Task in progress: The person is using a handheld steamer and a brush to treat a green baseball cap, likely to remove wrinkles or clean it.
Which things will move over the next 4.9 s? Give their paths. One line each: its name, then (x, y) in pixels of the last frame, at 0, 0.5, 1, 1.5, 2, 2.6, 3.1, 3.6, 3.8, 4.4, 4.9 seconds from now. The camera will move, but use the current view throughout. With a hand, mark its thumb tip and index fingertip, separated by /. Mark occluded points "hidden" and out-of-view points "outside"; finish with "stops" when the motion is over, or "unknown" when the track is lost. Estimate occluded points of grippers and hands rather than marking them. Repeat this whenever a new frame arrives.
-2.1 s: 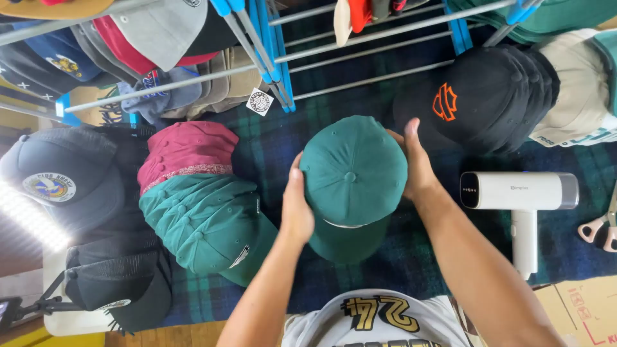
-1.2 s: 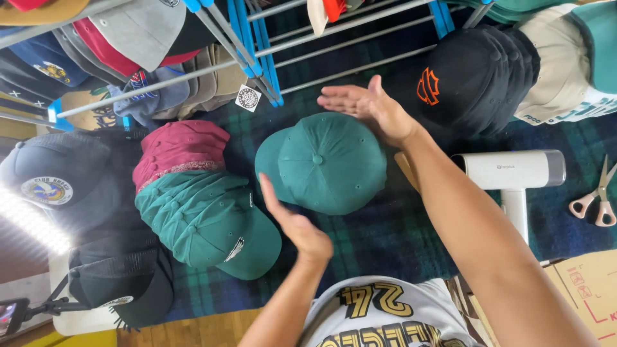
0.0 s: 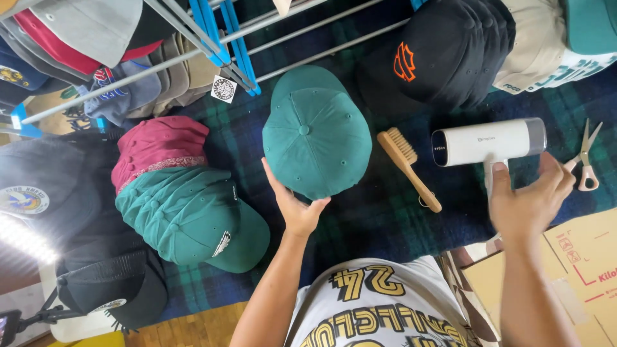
white handheld steamer: (490, 146) (506, 150) (441, 180) (423, 195) (423, 186) (406, 215) (392, 220) (392, 173) (356, 132) (284, 245) (255, 245)
left hand: (328, 195)/(263, 161) (329, 190)/(267, 160) (338, 194)/(273, 160) (340, 192)/(279, 156) (341, 189)/(285, 156) (344, 188)/(287, 155) (324, 196)/(271, 160) (311, 198)/(272, 160) (299, 201)/(269, 161) (233, 195)/(261, 159) (202, 268)/(246, 215)
right hand: (499, 165)/(547, 156) (474, 193)/(484, 173) (412, 203)/(414, 221) (395, 221)/(392, 229) (396, 210)/(391, 216) (381, 234)/(378, 239) (381, 254)/(391, 230) (398, 222)/(443, 162) (370, 186)/(415, 152) (332, 251)/(326, 218) (310, 242)/(306, 233)

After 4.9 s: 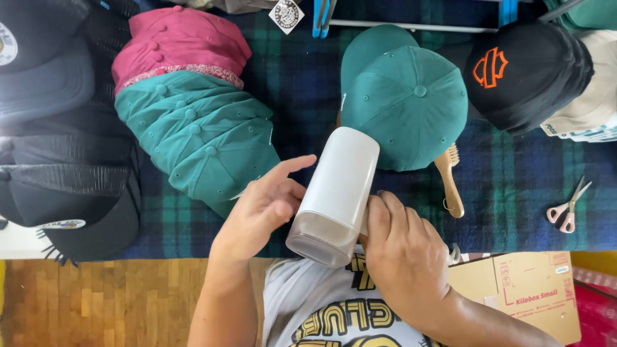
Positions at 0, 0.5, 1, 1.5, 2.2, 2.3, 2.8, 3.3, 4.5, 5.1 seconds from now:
green baseball cap with eagle logo: (403, 98) (403, 98) (403, 98) (403, 98) (403, 98) (403, 98) (403, 98) (403, 98) (375, 105) (381, 106)
white handheld steamer: (335, 197) (326, 194) (334, 193) (338, 198) (449, 155) (492, 119) (520, 159) (496, 92) (497, 117) (488, 193)
left hand: (291, 205)/(314, 162) (298, 205)/(312, 172) (302, 196)/(322, 168) (251, 170)/(290, 137) (288, 144)/(318, 118) (325, 138)/(337, 109) (406, 154)/(389, 94) (403, 157)/(381, 92) (372, 172)/(336, 108) (375, 174)/(324, 105)
right hand: (376, 212)/(377, 201) (345, 235)/(352, 208) (347, 239)/(358, 210) (354, 242)/(363, 215) (455, 210)/(456, 198) (485, 179)/(472, 174) (517, 201)/(491, 190) (512, 158)/(494, 145) (490, 142)/(475, 143) (461, 203)/(448, 210)

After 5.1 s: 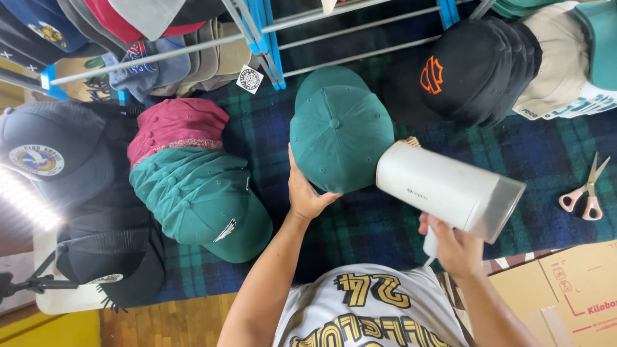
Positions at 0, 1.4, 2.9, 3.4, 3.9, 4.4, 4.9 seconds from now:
white handheld steamer: (447, 193) (376, 146) (449, 137) (424, 204) (445, 142) (384, 42) (406, 40)
left hand: (343, 194)/(286, 143) (343, 194)/(292, 143) (336, 193)/(306, 143) (338, 196)/(309, 144) (335, 194)/(306, 142) (333, 195)/(291, 145) (334, 196)/(294, 144)
right hand: (423, 207)/(414, 216) (388, 194)/(425, 175) (448, 157)/(442, 168) (402, 226)/(395, 228) (445, 182)/(453, 157) (409, 87)/(419, 68) (424, 62)/(419, 69)

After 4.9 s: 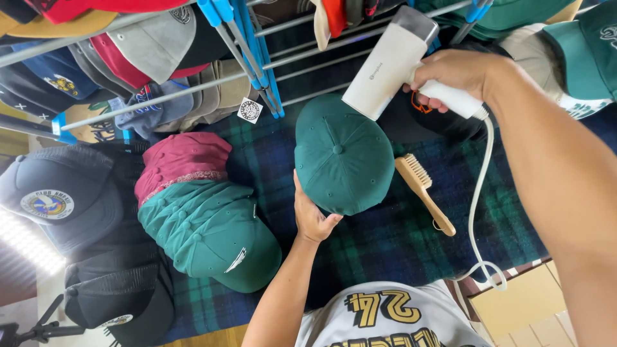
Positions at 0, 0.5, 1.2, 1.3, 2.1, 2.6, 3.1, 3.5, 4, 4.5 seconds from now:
white handheld steamer: (393, 67) (443, 129) (448, 207) (447, 209) (402, 174) (358, 245) (442, 215) (453, 211) (487, 198) (528, 171)
left hand: (339, 217)/(297, 170) (342, 219)/(291, 168) (339, 218)/(295, 170) (338, 218)/(294, 170) (337, 216)/(293, 172) (307, 203)/(293, 170) (312, 200)/(293, 170) (313, 200)/(293, 170) (315, 201)/(295, 169) (298, 191)/(287, 166)
right hand: (412, 87)/(408, 92) (444, 163)/(439, 157) (410, 236)/(417, 235) (410, 233)/(416, 233) (409, 213)/(442, 226) (383, 268)/(394, 237) (413, 221)/(409, 238) (426, 226)/(422, 239) (475, 225)/(461, 217) (509, 191)/(511, 199)

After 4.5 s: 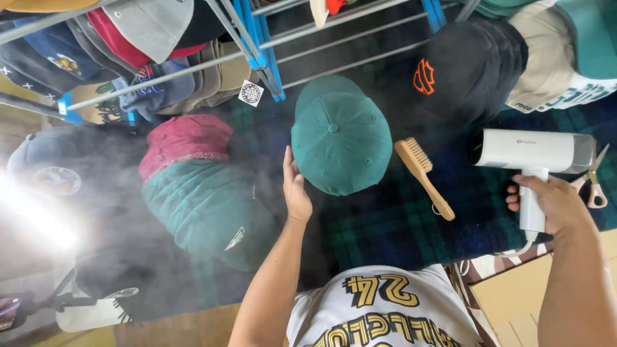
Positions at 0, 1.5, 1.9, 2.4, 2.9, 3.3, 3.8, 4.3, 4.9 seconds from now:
green baseball cap with eagle logo: (339, 136) (340, 149) (346, 153) (344, 151) (355, 157) (358, 157) stops
left hand: (297, 173)/(288, 149) (302, 211)/(298, 191) (259, 148)/(272, 124) (299, 90)/(336, 108) (288, 179)/(307, 156) (320, 196)/(322, 182) (328, 197)/(331, 188) (329, 199)/(332, 190) (323, 204)/(322, 191)
right hand: (516, 177)/(517, 185) (412, 142)/(384, 119) (396, 200)/(411, 167) (371, 197)/(396, 157) (420, 106)/(379, 98) (407, 164)/(405, 161) (399, 183)/(395, 175) (403, 182)/(397, 177) (403, 184)/(398, 180)

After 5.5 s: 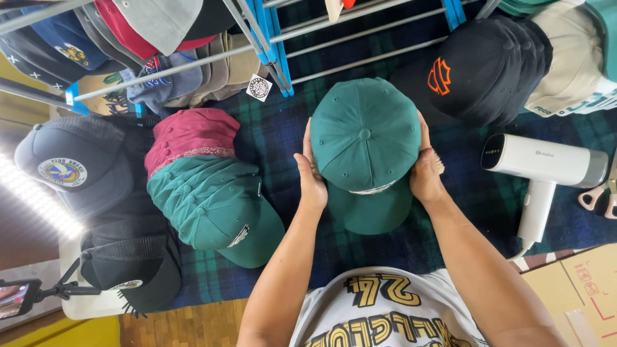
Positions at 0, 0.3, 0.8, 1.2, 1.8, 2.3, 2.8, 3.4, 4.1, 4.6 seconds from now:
green baseball cap with eagle logo: (366, 152) (370, 153) (371, 149) (367, 136) (330, 118) (354, 126) (372, 138) (356, 147) (332, 164) (316, 196)
wooden brush: (439, 166) hidden hidden hidden (473, 157) (419, 182) (406, 195) (472, 143) (453, 87) (410, 181)
left hand: (292, 156)/(311, 120) (285, 156)/(306, 121) (273, 153)/(304, 133) (298, 177)/(336, 148) (271, 165)/(297, 132) (286, 175)/(311, 141) (299, 179)/(331, 151) (289, 190)/(322, 156) (299, 243)/(306, 181) (293, 224)/(292, 182)
right hand: (435, 151)/(413, 107) (449, 144)/(427, 106) (446, 121)/(455, 100) (452, 125)/(446, 111) (467, 184)/(470, 171) (433, 200)/(437, 190) (418, 216)/(430, 210) (478, 170)/(491, 179) (476, 111)/(471, 127) (441, 208)/(439, 187)

